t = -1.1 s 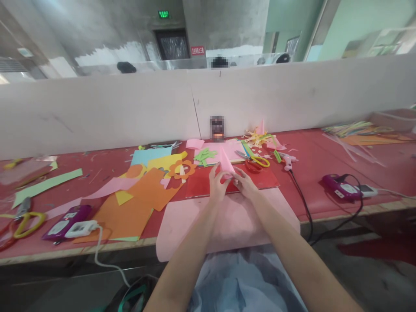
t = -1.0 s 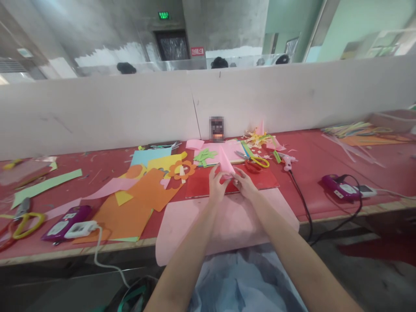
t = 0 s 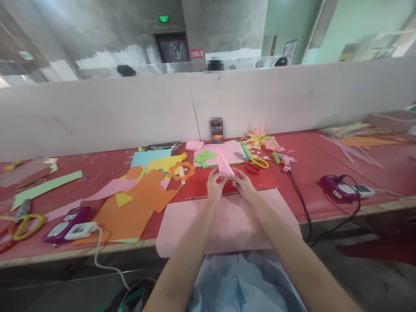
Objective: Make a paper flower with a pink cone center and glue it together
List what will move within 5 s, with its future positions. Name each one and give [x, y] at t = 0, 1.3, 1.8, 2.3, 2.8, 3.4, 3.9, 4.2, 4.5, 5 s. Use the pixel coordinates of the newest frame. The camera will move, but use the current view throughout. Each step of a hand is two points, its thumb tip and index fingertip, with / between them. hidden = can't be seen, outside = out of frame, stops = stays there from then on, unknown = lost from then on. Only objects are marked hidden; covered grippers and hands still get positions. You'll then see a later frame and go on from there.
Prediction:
pink paper cone: [224, 165] [225, 165] [226, 167] [222, 169] [212, 172] [221, 173] [221, 173] [223, 172] [227, 171] [226, 167]
left hand: [227, 178]/[226, 178] [224, 175]/[224, 174] [224, 173]/[221, 167] [225, 174]/[216, 164] [210, 169]/[206, 166] [221, 172]/[215, 166] [221, 171]/[215, 166] [221, 173]/[215, 166] [231, 180]/[231, 176] [229, 180]/[230, 176]
right hand: [232, 175]/[231, 170] [231, 176]/[232, 169] [232, 176]/[233, 167] [229, 180]/[230, 167] [232, 174]/[229, 175] [229, 178]/[227, 186] [229, 177]/[226, 185] [231, 173]/[229, 182] stops

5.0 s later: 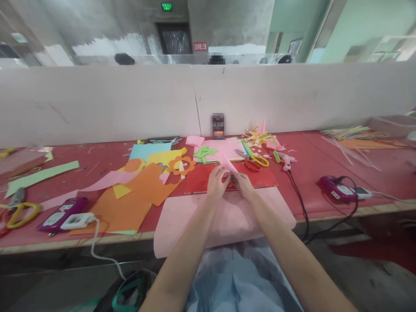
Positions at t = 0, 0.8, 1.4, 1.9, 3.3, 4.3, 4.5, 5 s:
left hand: [229, 176]/[230, 173] [228, 175]/[228, 174] [228, 174]/[230, 172] [227, 175]/[229, 172] [227, 174]/[226, 174] [228, 175]/[219, 162] [228, 175]/[220, 162] [231, 178]/[227, 165]

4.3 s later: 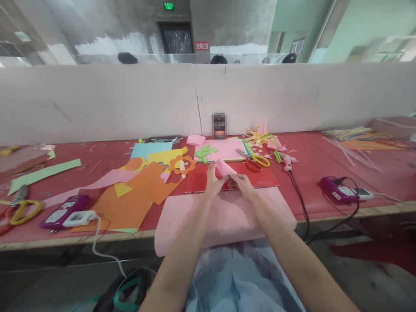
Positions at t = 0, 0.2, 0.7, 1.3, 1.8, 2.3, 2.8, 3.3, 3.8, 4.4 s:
pink paper cone: [224, 168] [224, 169] [227, 168] [231, 166] [232, 165] [230, 163] [230, 163] [229, 164] [230, 164] [232, 162]
left hand: [228, 175]/[220, 161] [229, 175]/[220, 161] [231, 177]/[228, 164] [229, 175]/[229, 166] [229, 176]/[230, 173] stops
right hand: [231, 174]/[229, 182] [230, 174]/[229, 181] [235, 169]/[233, 172] [236, 169]/[235, 171] [234, 170]/[235, 174] [234, 171]/[233, 174] [233, 171]/[232, 175] [232, 171]/[232, 176] [236, 169]/[236, 174] [237, 169]/[237, 174]

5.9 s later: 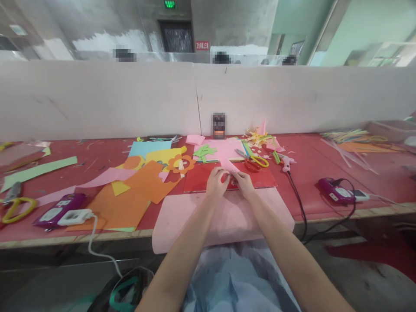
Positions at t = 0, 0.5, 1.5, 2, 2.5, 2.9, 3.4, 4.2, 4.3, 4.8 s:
left hand: [228, 175]/[229, 174] [226, 174]/[226, 173] [228, 173]/[220, 162] [226, 170]/[219, 159] [224, 170]/[224, 165] [227, 170]/[225, 167] [233, 177]/[230, 169] [230, 176]/[230, 174] stops

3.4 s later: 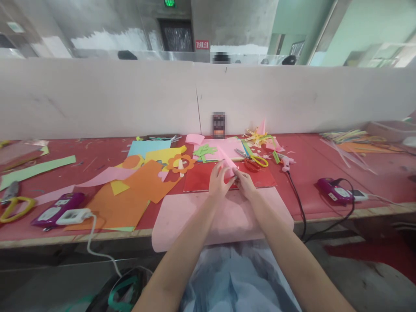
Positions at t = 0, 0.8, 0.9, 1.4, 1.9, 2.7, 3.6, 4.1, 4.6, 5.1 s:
left hand: [233, 177]/[230, 168] [230, 176]/[230, 174] [229, 175]/[229, 174] [227, 174]/[227, 174] [227, 174]/[227, 174] [226, 173]/[226, 173] [230, 173]/[224, 163] [229, 174]/[223, 164] [231, 173]/[224, 162] [228, 170]/[228, 165]

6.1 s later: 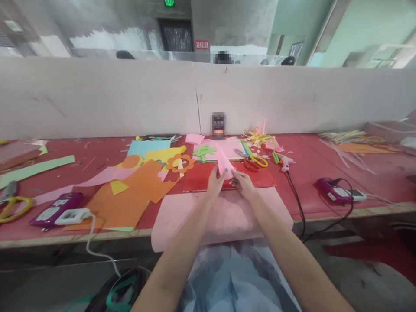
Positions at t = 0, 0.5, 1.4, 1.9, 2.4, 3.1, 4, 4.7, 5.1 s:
left hand: [228, 169]/[224, 164] [232, 177]/[231, 173] [232, 177]/[232, 171] [230, 175]/[230, 173] [227, 173]/[227, 173] [226, 173]/[226, 172] [229, 173]/[220, 159] [226, 169]/[219, 162] [227, 170]/[221, 164]

